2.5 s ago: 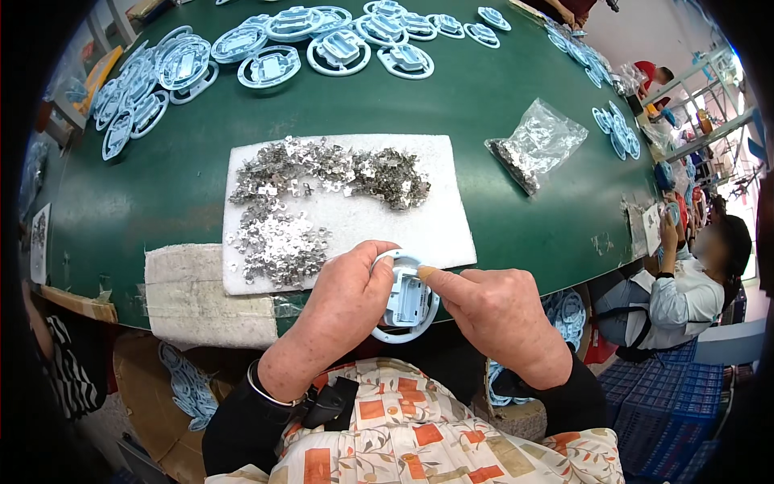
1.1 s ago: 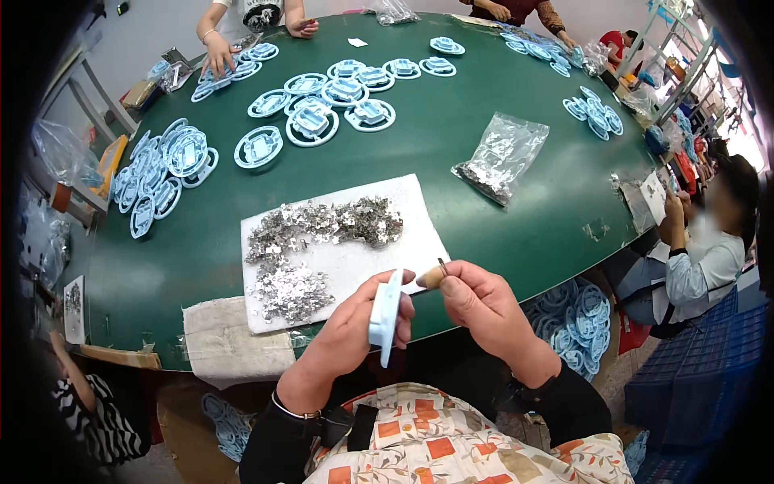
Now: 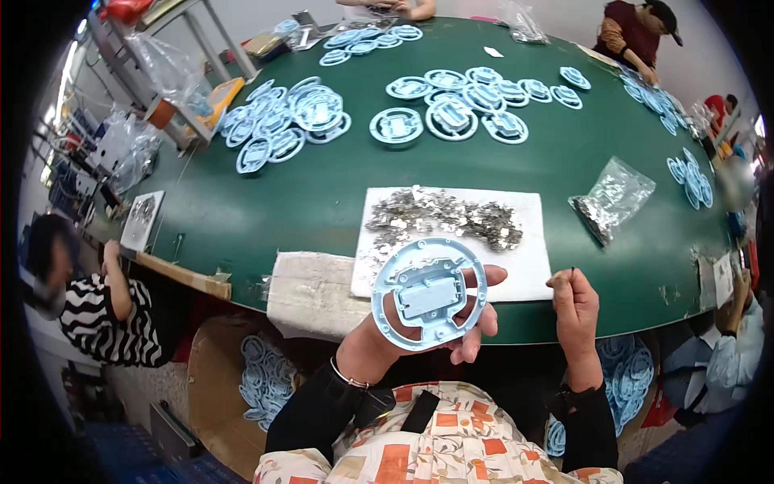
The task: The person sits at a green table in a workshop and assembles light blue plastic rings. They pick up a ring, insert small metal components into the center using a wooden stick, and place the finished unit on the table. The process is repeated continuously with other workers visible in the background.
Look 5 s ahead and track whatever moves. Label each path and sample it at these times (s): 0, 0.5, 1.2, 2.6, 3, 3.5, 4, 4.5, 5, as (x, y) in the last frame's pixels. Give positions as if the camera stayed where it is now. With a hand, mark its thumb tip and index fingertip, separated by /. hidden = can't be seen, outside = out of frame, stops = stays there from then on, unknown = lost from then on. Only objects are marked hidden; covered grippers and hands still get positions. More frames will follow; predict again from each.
light blue plastic ring: (429, 294) (208, 369) hidden hidden hidden hidden hidden hidden hidden
light blue plastic ring: (395, 126) (395, 126) (395, 126) (511, 335) (493, 338) (488, 342) (492, 344) (497, 340) (494, 345)
thin stick tool: (572, 271) (578, 266) (564, 280) (577, 326) (543, 244) (533, 254) (535, 249) (518, 298) (544, 284)
small metal clip: hidden hidden hidden hidden hidden hidden (525, 244) (509, 282) (514, 296)
left hand: (416, 258)/(497, 271) (196, 352)/(220, 341) (222, 229)/(226, 224) (496, 316)/(508, 315) (499, 307)/(509, 308) (499, 308)/(503, 320) (499, 303)/(504, 317) (508, 295)/(514, 298) (507, 306)/(510, 315)
right hand: (558, 278)/(551, 287) (566, 274)/(558, 282) (556, 282)/(548, 293) (547, 340)/(539, 337) (534, 248)/(533, 232) (532, 262)/(531, 252) (533, 253)/(534, 247) (524, 297)/(521, 283) (530, 296)/(529, 292)

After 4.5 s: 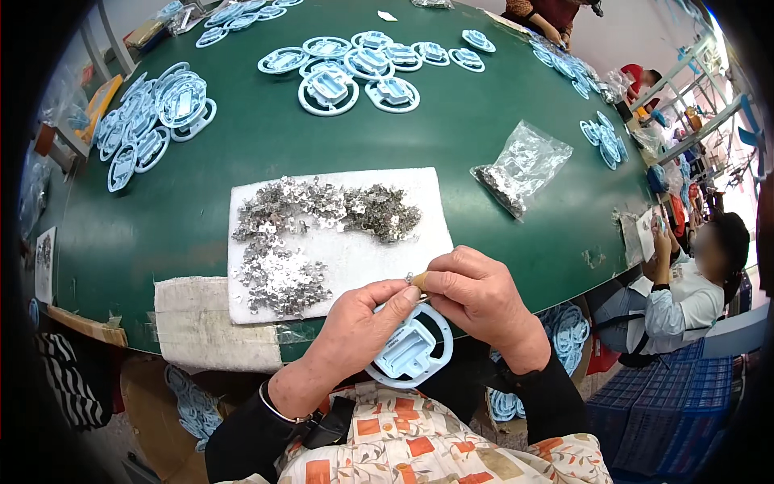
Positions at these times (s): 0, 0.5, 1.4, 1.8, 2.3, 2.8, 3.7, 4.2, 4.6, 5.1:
light blue plastic ring: (409, 345) (407, 353) (403, 312) (402, 294) (360, 336) (304, 348) (357, 332) (379, 331) (394, 323) (399, 308)
thin stick tool: (423, 298) (452, 277) (437, 297) (439, 287) (440, 276) (344, 235) (390, 305) (410, 307) hidden hidden
small metal clip: (410, 278) (418, 294) (431, 299) hidden hidden hidden hidden hidden hidden hidden
left hand: (411, 294)/(419, 292) (412, 307)/(418, 312) (388, 277)/(405, 268) (376, 261)/(391, 244) (384, 329)/(380, 291) (340, 344)/(343, 307) (351, 306)/(366, 282) (386, 307)/(382, 286) (381, 289)/(390, 274) (386, 276)/(391, 266)
right hand: (430, 293)/(424, 280) (438, 294)/(435, 288) (440, 302)/(444, 296) (448, 308)/(445, 307) (438, 281)/(440, 281) (345, 248)/(346, 234) (397, 312)/(399, 305) (412, 320)/(419, 309) (437, 307)/(428, 289) (439, 307)/(425, 286)

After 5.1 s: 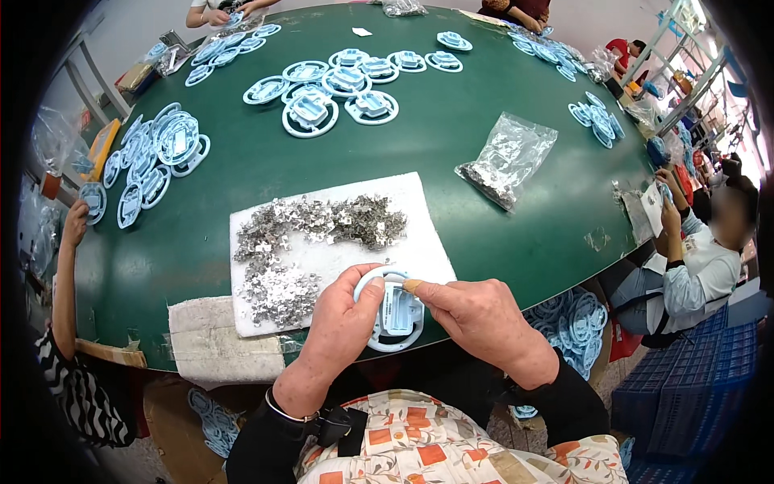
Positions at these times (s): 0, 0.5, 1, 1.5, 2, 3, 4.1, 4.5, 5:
light blue plastic ring: (389, 310) (385, 307) (386, 312) (441, 332) (443, 339) (369, 309) (364, 361) (351, 360) (358, 366)
thin stick tool: hidden hidden (418, 270) (462, 279) (457, 289) hidden (309, 243) (309, 240) (319, 239)
left hand: (379, 281)/(384, 272) (366, 279)/(375, 267) (352, 273)/(373, 266) (400, 298)/(416, 276) (417, 318)/(431, 284) (371, 291)/(417, 279) (358, 347)/(369, 332) (345, 329)/(361, 323) (343, 323)/(362, 328)
right hand: (432, 306)/(415, 287) (429, 302)/(407, 285) (422, 291)/(416, 282) (469, 299)/(454, 300) (462, 305)/(448, 303) (415, 358)/(392, 338) (311, 250)/(311, 239) (309, 247)/(310, 238) (320, 248)/(318, 239)

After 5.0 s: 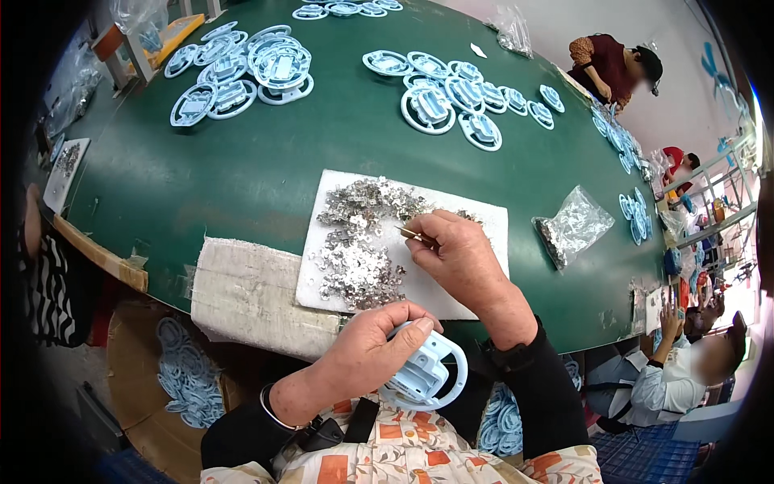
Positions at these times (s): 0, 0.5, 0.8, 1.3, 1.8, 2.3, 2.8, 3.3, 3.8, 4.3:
light blue plastic ring: (422, 368) (414, 365) (421, 354) (450, 343) (458, 303) (461, 315) (445, 341) (425, 347) (403, 352) (415, 349)
thin stick tool: (414, 235) (430, 246) (458, 289) (508, 279) (514, 323) (522, 315) (521, 301) (461, 272) (456, 302) (479, 314)
small metal clip: hidden (405, 254) (437, 300) (477, 302) (487, 342) (494, 331) (442, 279) stops
left hand: (426, 325)/(433, 333) (412, 309)/(425, 321) (428, 295)/(431, 300) (470, 301)/(462, 300) (439, 274)/(448, 264) (442, 294)/(447, 282) (445, 334)/(449, 313) (424, 329)/(433, 313) (418, 304)/(419, 299) (434, 309)/(432, 307)
right hand: (413, 244)/(412, 235) (420, 260)/(423, 252) (448, 302)/(451, 292) (484, 301)/(478, 302) (495, 338)/(489, 337) (500, 331)/(492, 330) (499, 315)/(494, 312) (465, 284)/(465, 276) (451, 313)/(463, 311) (475, 330)/(483, 326)

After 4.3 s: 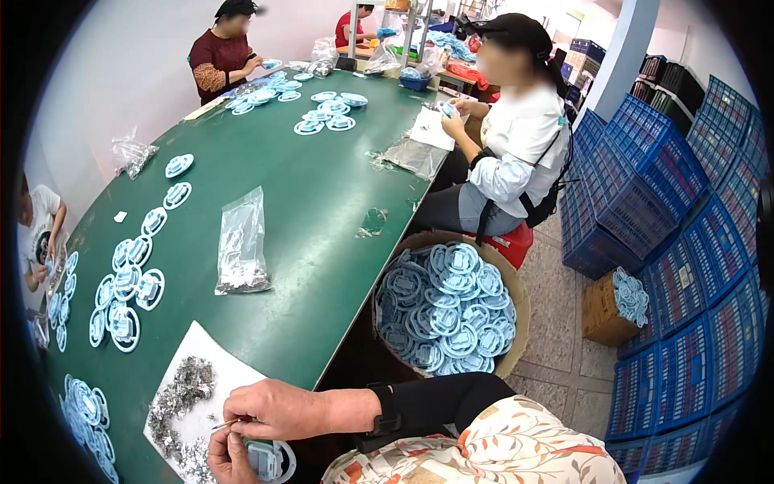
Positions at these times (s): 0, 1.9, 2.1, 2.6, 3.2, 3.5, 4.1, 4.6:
light blue plastic ring: (265, 460) (255, 439) (255, 436) (268, 452) (245, 464) (271, 456) outside outside
thin stick tool: (227, 423) (248, 424) (244, 401) (256, 402) (248, 404) (244, 405) (208, 435) (200, 442)
left hand: (233, 435)/(239, 430) (249, 434)/(230, 415) (246, 435)/(233, 416) (256, 451)/(234, 421) (222, 451)/(238, 436) (240, 452)/(248, 429) outside/(243, 461) outside/(221, 475)
right hand: (241, 431)/(244, 422) (256, 417)/(246, 415) (243, 406)/(236, 396) (251, 425)/(260, 427) (240, 446)/(243, 435) (249, 440)/(253, 431) (213, 432)/(203, 430) (200, 450)/(194, 445)

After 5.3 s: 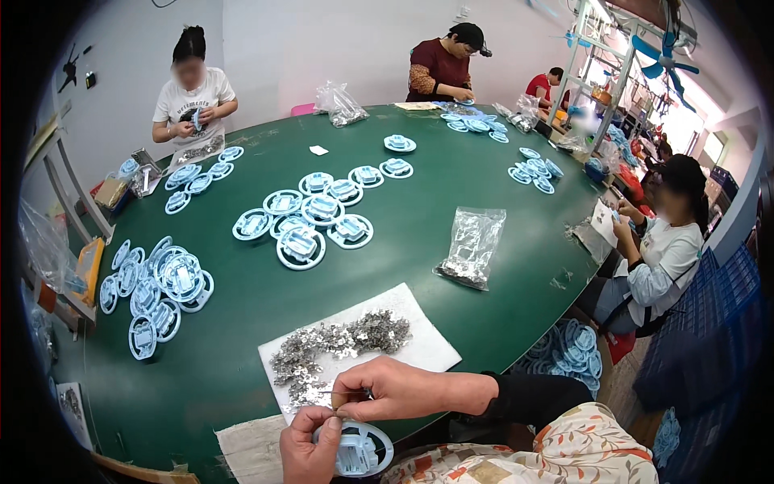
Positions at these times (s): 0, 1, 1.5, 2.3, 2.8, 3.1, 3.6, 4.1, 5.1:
light blue plastic ring: (357, 450) (402, 393) (404, 401) (404, 400) (404, 400) (404, 400) (402, 402) (415, 399) (392, 411)
thin stick tool: (345, 392) (422, 368) (406, 385) hidden hidden hidden hidden (421, 356) (410, 358)
small metal clip: (334, 411) (410, 382) hidden hidden hidden hidden hidden hidden hidden
left hand: (334, 420)/(338, 416) (391, 388)/(386, 368) (383, 389)/(386, 377) (382, 386)/(386, 377) (381, 385)/(386, 377) (382, 386)/(386, 377) (379, 386)/(384, 377) (382, 386)/(386, 368) (396, 405)/(405, 374)
right hand: (345, 415)/(347, 410) (419, 382)/(420, 377) (409, 387)/(410, 382) (433, 384)/(411, 380) (438, 381)/(415, 380) (438, 384)/(418, 380) (426, 387)/(419, 383) (426, 372)/(411, 367) (406, 386)/(416, 383)

